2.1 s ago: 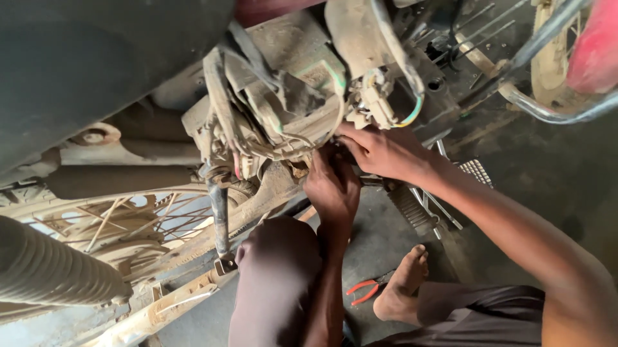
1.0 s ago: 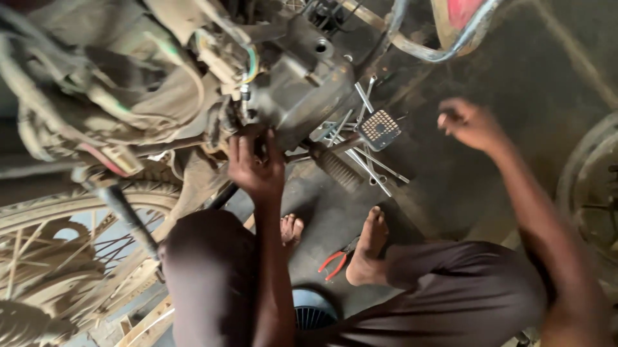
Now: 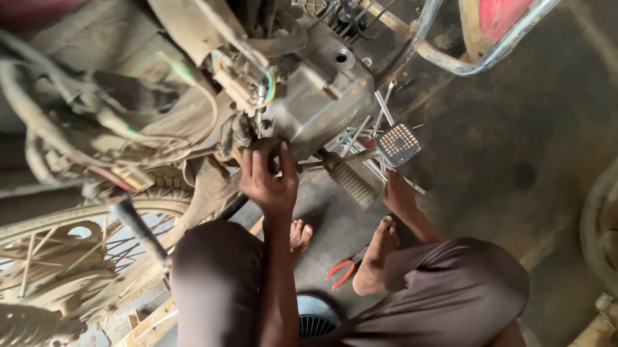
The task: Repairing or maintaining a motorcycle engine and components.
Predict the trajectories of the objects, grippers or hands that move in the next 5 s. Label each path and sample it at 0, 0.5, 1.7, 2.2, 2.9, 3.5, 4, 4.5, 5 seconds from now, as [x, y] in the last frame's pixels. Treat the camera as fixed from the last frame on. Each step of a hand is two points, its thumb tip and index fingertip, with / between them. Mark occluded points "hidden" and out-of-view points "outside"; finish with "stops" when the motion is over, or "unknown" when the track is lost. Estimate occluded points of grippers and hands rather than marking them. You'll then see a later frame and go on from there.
T-handle socket wrench with teal grip: [353, 138] hidden [388, 172] [379, 163] [375, 159] [370, 168] [370, 182] [331, 207] [341, 198]
small steel T-wrench: [394, 173] [379, 198] [429, 228] stops
left hand: [280, 143]/[276, 141] [272, 142]/[266, 144] [371, 184]/[390, 198] [347, 161]/[373, 165] [366, 161]/[372, 168] [379, 168]/[380, 171] [381, 171]/[383, 174] [356, 199]/[366, 207] [386, 201]/[390, 211]
right hand: [387, 184]/[390, 171] [420, 187]/[415, 181] [484, 262]/[436, 186] [442, 264]/[442, 226] [426, 262]/[431, 243] [452, 312]/[459, 292] [467, 306]/[469, 284] [444, 326]/[430, 311] [446, 322]/[452, 297]

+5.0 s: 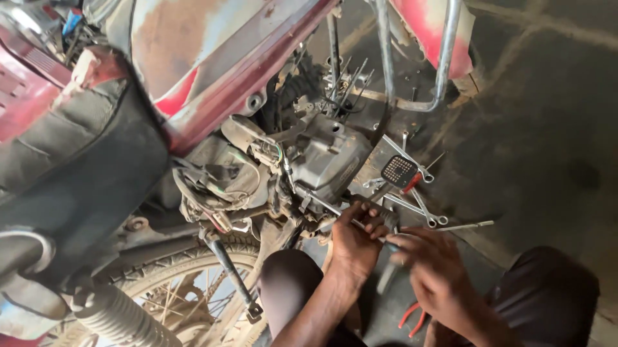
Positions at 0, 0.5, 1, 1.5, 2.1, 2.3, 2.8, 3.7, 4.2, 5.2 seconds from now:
T-handle socket wrench with teal grip: [352, 222] [357, 225] [358, 226] [360, 222] [356, 231] [352, 231] [356, 231] [362, 236] [367, 226] [390, 199]
left hand: [357, 204]/[362, 210] [360, 201]/[357, 205] [359, 198]/[361, 204] [354, 196]/[359, 203] [344, 197]/[350, 201] [342, 198]/[347, 202] [342, 199]/[349, 200] [347, 202]/[350, 203] [360, 197]/[365, 196] [395, 192]/[393, 177]
right hand: [409, 268]/[400, 247] [401, 302]/[393, 279] [411, 302]/[400, 288] [421, 285]/[435, 265] [417, 279]/[420, 243] [409, 310]/[397, 301] [413, 274]/[401, 264] [423, 283]/[416, 274] [422, 279]/[418, 262] [447, 232]/[440, 227]

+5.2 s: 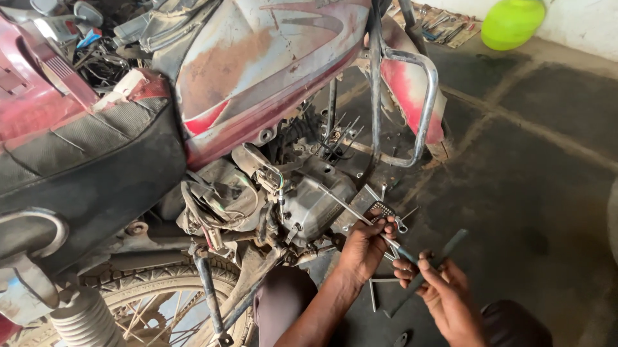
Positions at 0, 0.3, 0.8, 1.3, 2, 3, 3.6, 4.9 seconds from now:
T-handle socket wrench with teal grip: [377, 229] [383, 223] [375, 221] [383, 220] [382, 219] [383, 222] [379, 219] [397, 195]
left hand: [381, 223]/[380, 211] [396, 231]/[395, 221] [406, 239]/[405, 229] [392, 221]/[404, 215] [379, 209]/[389, 209] [372, 206]/[380, 207] [380, 208]/[388, 208] [398, 187]/[405, 189]
right hand: [425, 262]/[419, 258] [436, 248]/[428, 239] [430, 272]/[424, 256] [458, 240]/[474, 212] [532, 249]/[533, 244] [542, 279]/[542, 267] [480, 281]/[494, 264] [431, 221]/[426, 211]

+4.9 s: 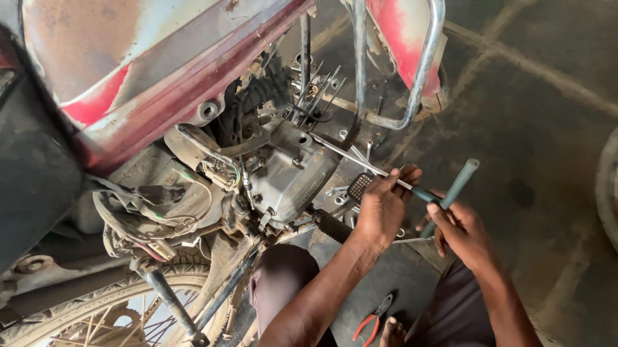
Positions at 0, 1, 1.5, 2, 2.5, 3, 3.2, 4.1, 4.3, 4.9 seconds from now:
T-handle socket wrench with teal grip: [391, 177] [391, 174] [394, 174] [401, 178] [401, 171] [408, 165] [409, 158] [410, 167] [413, 168] [403, 169]
left hand: [395, 171]/[401, 172] [456, 172]/[441, 196] [413, 165]/[427, 174] [399, 159]/[409, 160] [391, 151]/[400, 158] [397, 142]/[406, 141] [391, 137]/[402, 142] [399, 143]/[406, 146] [401, 143]/[409, 143] [393, 148]/[400, 147]
right hand: [432, 208]/[425, 193] [431, 199]/[428, 178] [461, 188]/[452, 165] [499, 226]/[499, 210] [467, 217]/[470, 209] [485, 176]/[477, 157] [491, 211]/[483, 196] [476, 240]/[462, 237] [493, 199]/[476, 188] [576, 141]/[599, 130]

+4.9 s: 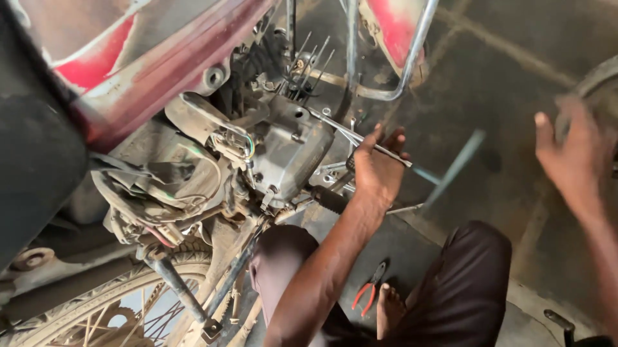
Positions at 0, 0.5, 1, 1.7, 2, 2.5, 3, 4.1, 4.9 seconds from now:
T-handle socket wrench with teal grip: [386, 152] [390, 157] [416, 165] [433, 180] [438, 232] [421, 193] [407, 179] [387, 175] [337, 227]
engine cover bolt: hidden hidden [323, 100] [320, 105] [296, 102] hidden hidden hidden hidden
left hand: [377, 131]/[383, 130] [390, 141]/[394, 137] [424, 157]/[434, 153] [449, 173]/[454, 174] [430, 164]/[442, 160] [440, 171]/[443, 178] [422, 158]/[423, 164] [401, 159]/[405, 164] [340, 204]/[341, 208]
right hand: [543, 122]/[562, 110] [349, 105]/[348, 90] [327, 105]/[319, 106] [330, 119]/[323, 121] [302, 127]/[309, 123] [403, 125]/[404, 118] [431, 216]/[429, 219] [474, 233]/[442, 189] [379, 259]/[372, 242]

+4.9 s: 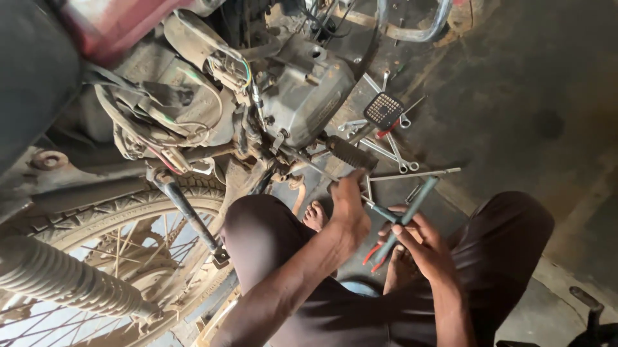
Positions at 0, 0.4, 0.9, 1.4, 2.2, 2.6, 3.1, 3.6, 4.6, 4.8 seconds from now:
T-handle socket wrench with teal grip: [355, 193] [354, 190] [355, 192] [354, 192] [352, 194] [345, 202] [348, 201] [390, 193] [353, 172] [351, 166]
left hand: [361, 169]/[362, 174] [360, 166]/[358, 175] [361, 165]/[359, 172] [359, 163]/[362, 168] [319, 157]/[314, 160] [294, 157]/[280, 152] [300, 155]/[284, 150] [289, 154]/[287, 161] [286, 154]/[286, 153] [285, 155]/[289, 154]
right hand: [396, 229]/[390, 211] [404, 219]/[386, 206] [422, 212]/[439, 187] [523, 206]/[521, 206] [405, 220]/[419, 193] [387, 248]/[389, 219] [381, 240]/[376, 217] [444, 238]/[437, 221] [397, 202]/[393, 185] [406, 190]/[396, 179]

